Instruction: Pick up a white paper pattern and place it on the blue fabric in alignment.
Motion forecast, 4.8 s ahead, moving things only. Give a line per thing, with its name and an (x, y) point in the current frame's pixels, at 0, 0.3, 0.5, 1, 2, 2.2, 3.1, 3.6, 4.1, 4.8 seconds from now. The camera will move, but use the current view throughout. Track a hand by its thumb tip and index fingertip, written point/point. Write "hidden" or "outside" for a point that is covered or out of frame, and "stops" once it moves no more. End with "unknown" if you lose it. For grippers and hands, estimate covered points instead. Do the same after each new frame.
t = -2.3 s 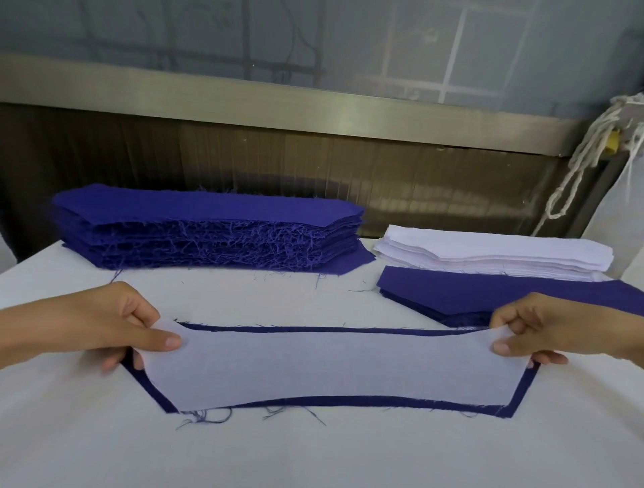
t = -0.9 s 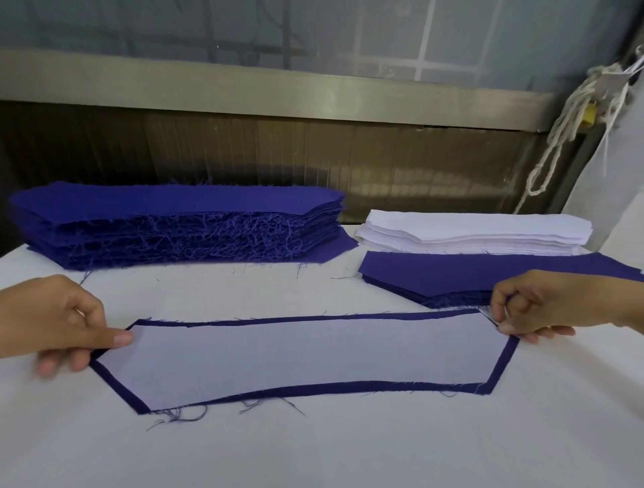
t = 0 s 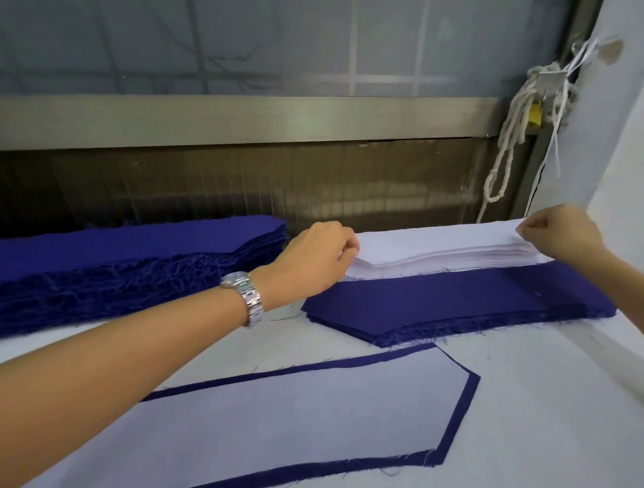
white paper pattern: (438, 239) (438, 239) (438, 239) (438, 239) (438, 239) (438, 239) (434, 238) (433, 236) (441, 234) (440, 223)
left hand: (350, 245)/(354, 249) (342, 232)/(344, 246) (350, 232)/(344, 247) (362, 237)/(358, 236) (361, 238)/(357, 235) (361, 238)/(357, 235) (360, 238)/(357, 235) (360, 239)/(358, 234) (359, 237)/(367, 225) (335, 211)/(321, 223)
right hand: (527, 228)/(525, 239) (527, 221)/(518, 224) (517, 223)/(512, 228) (520, 225)/(519, 225) (518, 224)/(515, 229) (519, 221)/(520, 221) (519, 238)/(527, 233) (509, 232)/(510, 230) (524, 228)/(532, 225) (546, 213)/(553, 218)

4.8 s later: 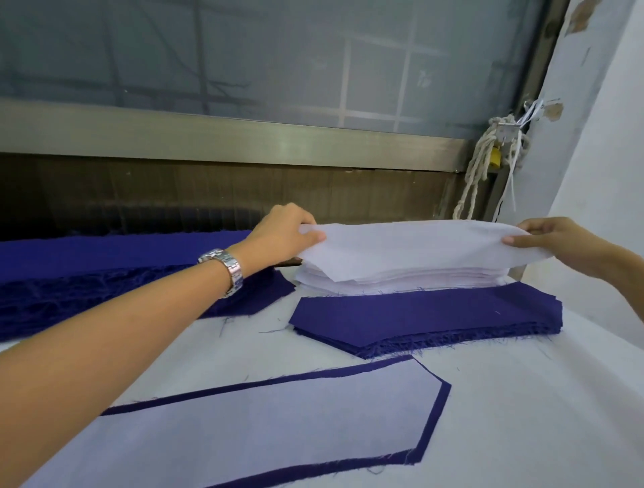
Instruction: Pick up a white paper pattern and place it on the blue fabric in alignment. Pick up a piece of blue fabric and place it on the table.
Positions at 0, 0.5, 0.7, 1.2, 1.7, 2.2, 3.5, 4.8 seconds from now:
white paper pattern: (418, 247) (333, 294) (279, 328) (227, 423) (226, 440) (231, 437) (227, 433) (237, 430)
left hand: (323, 231)/(309, 241) (203, 286)/(185, 308) (114, 334)/(90, 358) outside (8, 457)/outside (17, 449)/outside outside (127, 244)/(132, 240)
right hand: (504, 242)/(510, 247) (455, 277)/(459, 277) (425, 295)/(427, 300) (399, 381)/(414, 373) (397, 401)/(407, 392) (406, 396)/(424, 383) (416, 376)/(439, 368) (243, 230)/(250, 237)

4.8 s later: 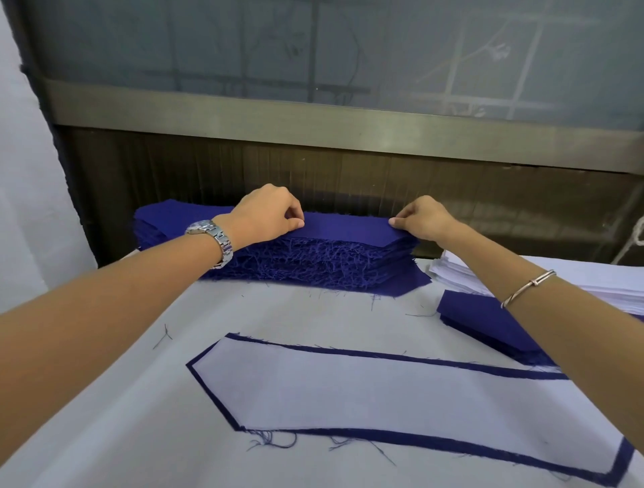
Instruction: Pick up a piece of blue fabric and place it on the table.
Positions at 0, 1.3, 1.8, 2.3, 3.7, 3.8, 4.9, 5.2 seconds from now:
blue fabric piece: (307, 226) (293, 213) (297, 206) (359, 226) (402, 395) stops
left hand: (302, 218)/(302, 216) (274, 206)/(267, 195) (203, 182)/(197, 172) (234, 194)/(240, 199) (252, 347)/(204, 339) (251, 343)/(204, 337) (242, 367)/(216, 342) (251, 367)/(223, 352)
right hand: (389, 218)/(392, 225) (409, 198)/(407, 195) (427, 187)/(432, 189) (526, 216)/(533, 222) (561, 381)/(555, 381) (556, 381)/(551, 381) (602, 395)/(588, 384) (593, 396)/(620, 394)

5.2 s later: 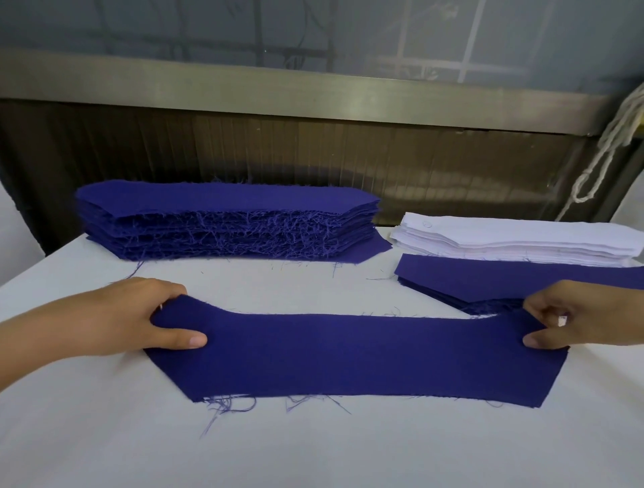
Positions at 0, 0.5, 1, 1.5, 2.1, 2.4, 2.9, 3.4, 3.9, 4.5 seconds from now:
blue fabric piece: (360, 355) (356, 355) (386, 290) (506, 247) (542, 279) (538, 281) (541, 280) (542, 282) (542, 280) (567, 281)
left hand: (205, 337)/(182, 328) (187, 326)/(184, 337) (210, 286)/(221, 286) (380, 240)/(376, 244) (429, 257)/(421, 259) (430, 263)/(421, 263) (431, 266)/(414, 265) (419, 263)/(406, 270) (418, 265)/(406, 276) (391, 231)/(374, 240)
right hand: (525, 335)/(550, 333) (519, 335)/(509, 337) (575, 276)/(555, 279) outside outside outside outside outside outside (635, 245)/(626, 234)

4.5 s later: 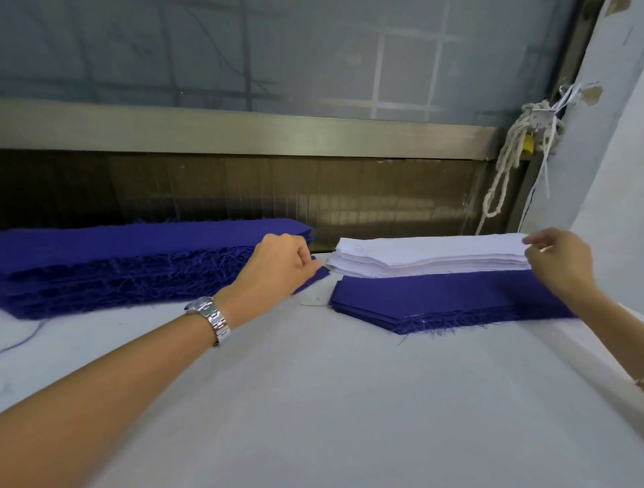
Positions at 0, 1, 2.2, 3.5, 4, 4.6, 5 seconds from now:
blue fabric piece: (151, 238) (151, 238) (177, 235) (276, 282) (310, 387) (310, 391) (306, 390)
left hand: (319, 260)/(304, 270) (147, 232)/(146, 233) (151, 230)/(147, 212) (123, 252)/(135, 259) (152, 369)/(142, 372) (130, 371)/(109, 371) (124, 359)/(88, 363)
right hand: (532, 252)/(524, 243) (285, 220)/(287, 224) (295, 201)/(297, 196) (436, 259)/(437, 262) (457, 335)/(474, 333) (459, 345)/(473, 341) (462, 350)/(476, 344)

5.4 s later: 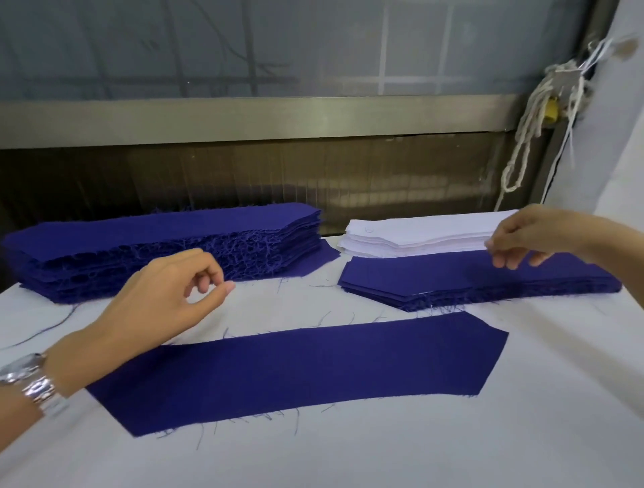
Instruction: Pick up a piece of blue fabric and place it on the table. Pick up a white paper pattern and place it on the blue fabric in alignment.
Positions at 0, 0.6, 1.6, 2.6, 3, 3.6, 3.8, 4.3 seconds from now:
white paper pattern: (443, 228) (443, 228) (443, 228) (443, 218) (446, 218) (453, 217) stops
left hand: (230, 291)/(220, 292) (366, 215)/(364, 227) (371, 224)/(366, 226) (371, 223)/(366, 228) (372, 223)/(366, 228) (370, 223)/(368, 202) (370, 224)/(371, 217) (372, 210)/(368, 214)
right hand: (485, 245)/(495, 258) (540, 214)/(539, 222) (553, 210)/(557, 215) (532, 212)/(537, 210) (546, 206)/(557, 205) (557, 203)/(557, 203) (557, 204)/(562, 204) (563, 197)/(571, 201)

